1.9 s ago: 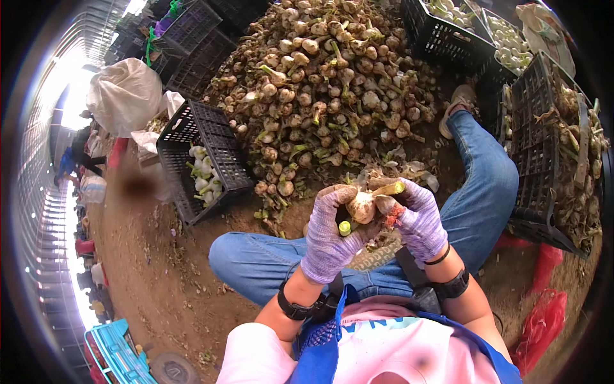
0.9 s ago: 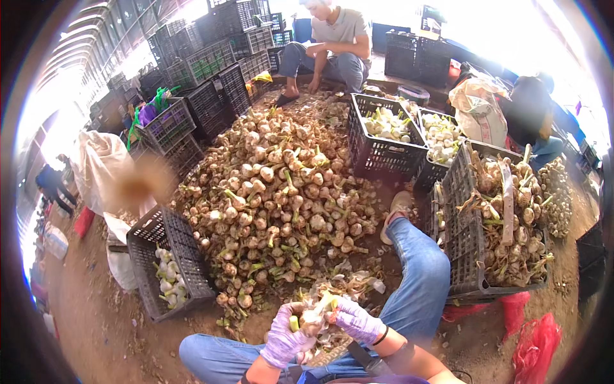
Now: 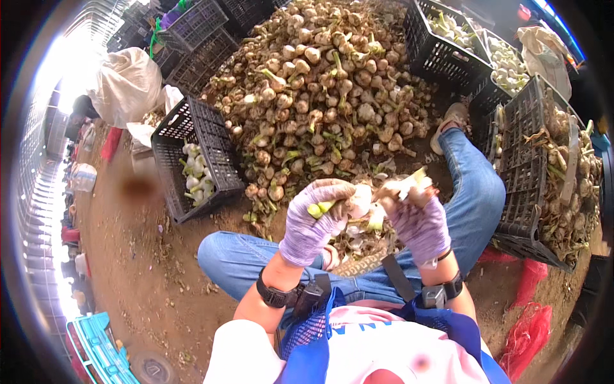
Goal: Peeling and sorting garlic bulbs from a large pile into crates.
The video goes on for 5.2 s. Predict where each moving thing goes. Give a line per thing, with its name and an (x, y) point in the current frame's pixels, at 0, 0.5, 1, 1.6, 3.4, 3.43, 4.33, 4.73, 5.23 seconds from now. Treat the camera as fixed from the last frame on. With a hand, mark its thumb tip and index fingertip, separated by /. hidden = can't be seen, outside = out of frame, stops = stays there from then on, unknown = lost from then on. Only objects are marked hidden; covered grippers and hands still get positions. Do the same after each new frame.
pair of garlic bulbs with green stems: (353, 203) (354, 229) (353, 230) (354, 238) (332, 221) (332, 221) (331, 215) (349, 214) (355, 175)
left hand: (349, 209)/(347, 191) (353, 231)/(364, 215) (351, 236)/(354, 219) (354, 242)/(354, 218) (318, 204)/(328, 206) (319, 204)/(328, 206) (315, 200)/(320, 190) (327, 194)/(331, 184) (351, 158)/(347, 156)
right hand: (418, 186)/(405, 183) (376, 228)/(378, 210) (372, 225)/(376, 213) (382, 229)/(375, 211) (423, 183)/(407, 178) (417, 187)/(403, 179) (377, 230)/(365, 209) (356, 229)/(352, 216) (360, 221)/(358, 220)

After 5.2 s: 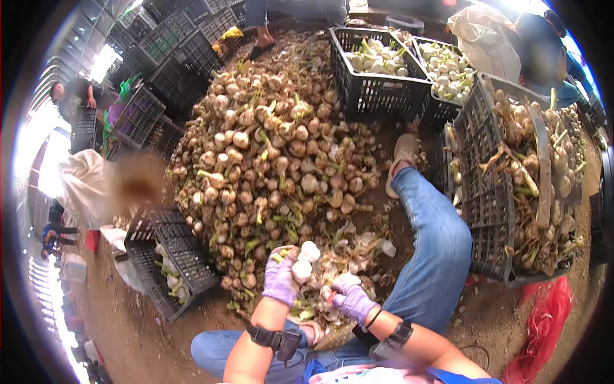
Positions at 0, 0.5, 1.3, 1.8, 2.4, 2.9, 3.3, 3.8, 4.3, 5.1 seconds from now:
garlic bulb with slim green stem: hidden hidden (234, 280) (262, 260) (296, 309) (303, 305) (300, 311) (268, 284) (302, 298) (154, 276)
left hand: (296, 246)/(293, 243) (333, 137)/(335, 133) (241, 275)/(232, 279) (258, 275)/(248, 249) (310, 348)/(275, 301) (274, 312)/(293, 293) (297, 331)/(292, 295) (246, 316)/(250, 288) (274, 308)/(288, 290) (162, 299)/(167, 294)
right hand: (327, 296)/(327, 293) (342, 290)/(343, 284) (347, 281)/(351, 276) (316, 289)/(315, 274) (316, 316)/(308, 300) (326, 308)/(315, 295) (356, 292)/(322, 290) (414, 258)/(392, 230) (330, 298)/(330, 285) (338, 282)/(336, 271)

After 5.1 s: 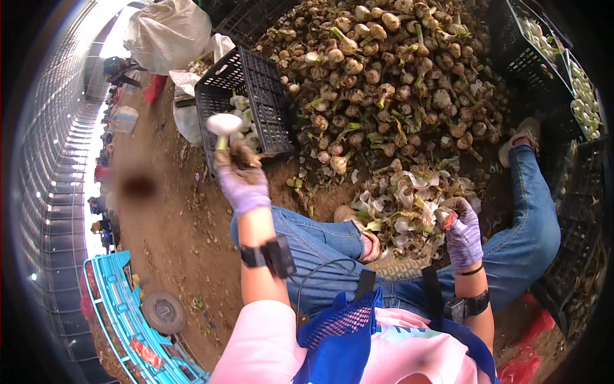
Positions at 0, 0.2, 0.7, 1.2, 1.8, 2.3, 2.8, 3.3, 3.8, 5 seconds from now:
garlic bulb with slim green stem: (224, 125) (204, 121) hidden hidden hidden hidden hidden hidden hidden hidden
large garlic bulb with thick green stem: (339, 164) (339, 164) (345, 172) (408, 200) (418, 230) (412, 233) (413, 235) (416, 237) (413, 226) (434, 216)
left hand: (228, 150)/(236, 146) (305, 140)/(305, 144) (350, 181)/(338, 163) (411, 213)/(401, 175) (428, 261)/(422, 206) (423, 270)/(423, 210) (412, 263)/(418, 210) (414, 254)/(434, 232) (409, 251)/(417, 204) (416, 232)/(417, 202)
right hand: (444, 213)/(447, 201) (444, 213)/(442, 205) (434, 208)/(433, 201) (443, 212)/(439, 202) (448, 219)/(441, 211) (440, 224)/(435, 214) (440, 229)/(432, 218) (438, 233)/(432, 214) (436, 231)/(427, 217) (497, 242)/(474, 224)

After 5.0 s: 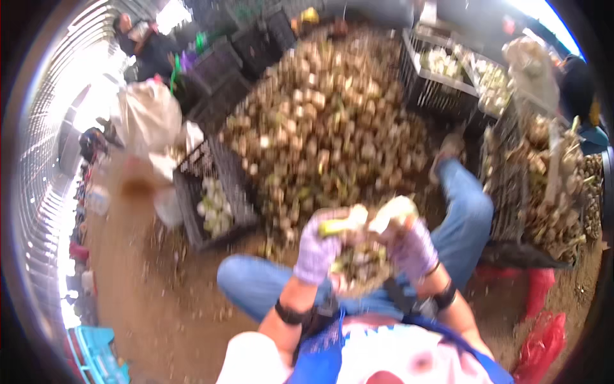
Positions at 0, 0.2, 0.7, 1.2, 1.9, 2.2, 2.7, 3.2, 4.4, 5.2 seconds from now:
large garlic bulb with thick green stem: (353, 219) (353, 223) (352, 232) (335, 225) (335, 230) (342, 241) (186, 201) hidden hidden hidden
small garlic bulb with pale stem: hidden hidden hidden hidden hidden hidden hidden (278, 146) (341, 235) (341, 231)
left hand: (348, 237)/(344, 219) (342, 238)/(334, 219) (362, 254)/(360, 244) (316, 241)/(310, 226) (307, 234)/(314, 221) (315, 239)/(317, 226) (188, 208)/(177, 209) (285, 151)/(268, 145) (344, 252)/(341, 221) (343, 239)/(344, 217)
right hand: (406, 217)/(387, 217) (414, 201)/(408, 192) (371, 243)/(372, 232) (395, 237)/(381, 227) (389, 204)/(384, 200) (361, 252)/(351, 245) (368, 243)/(364, 238) (374, 242)/(366, 239) (361, 236)/(353, 227) (387, 222)/(363, 221)

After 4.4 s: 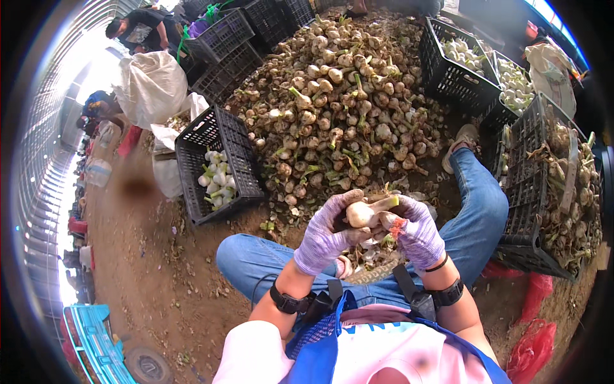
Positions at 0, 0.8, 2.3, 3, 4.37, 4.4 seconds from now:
small garlic bulb with pale stem: (362, 214) (363, 208) (373, 209) (363, 214) (342, 192) (342, 192)
left hand: (364, 233)/(362, 198) (365, 219)/(365, 194) (357, 208)/(362, 196) (357, 215)/(367, 201) (337, 188)/(339, 178) (337, 190)/(338, 179)
right hand: (384, 217)/(375, 206) (413, 205)/(386, 201) (395, 211)/(399, 194) (385, 216)/(385, 213) (405, 206)/(397, 192) (404, 207)/(396, 193)

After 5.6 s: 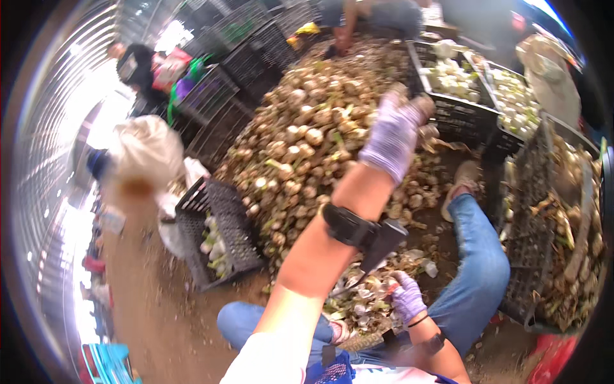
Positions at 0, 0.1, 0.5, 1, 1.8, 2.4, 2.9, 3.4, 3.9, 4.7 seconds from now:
brownish garlic bulb with short stem: hidden hidden (303, 154) (307, 149) (352, 311) (347, 313) (349, 312) (352, 309) (352, 309) (331, 315)
left hand: (421, 109)/(410, 99) (410, 157)/(396, 139) (323, 173)/(312, 156) (325, 166)/(311, 147) (362, 324)/(347, 295) (362, 324)/(347, 295) (362, 325)/(347, 293) (360, 326)/(347, 295) (362, 324)/(347, 291) (351, 336)/(330, 297)
right hand: (389, 285)/(386, 279) (392, 282)/(389, 277) (395, 282)/(390, 277) (385, 285)/(386, 278) (377, 305)/(378, 285) (376, 312)/(373, 291) (378, 311)/(373, 288) (382, 302)/(381, 282) (382, 302)/(379, 283) (378, 317)/(369, 290)

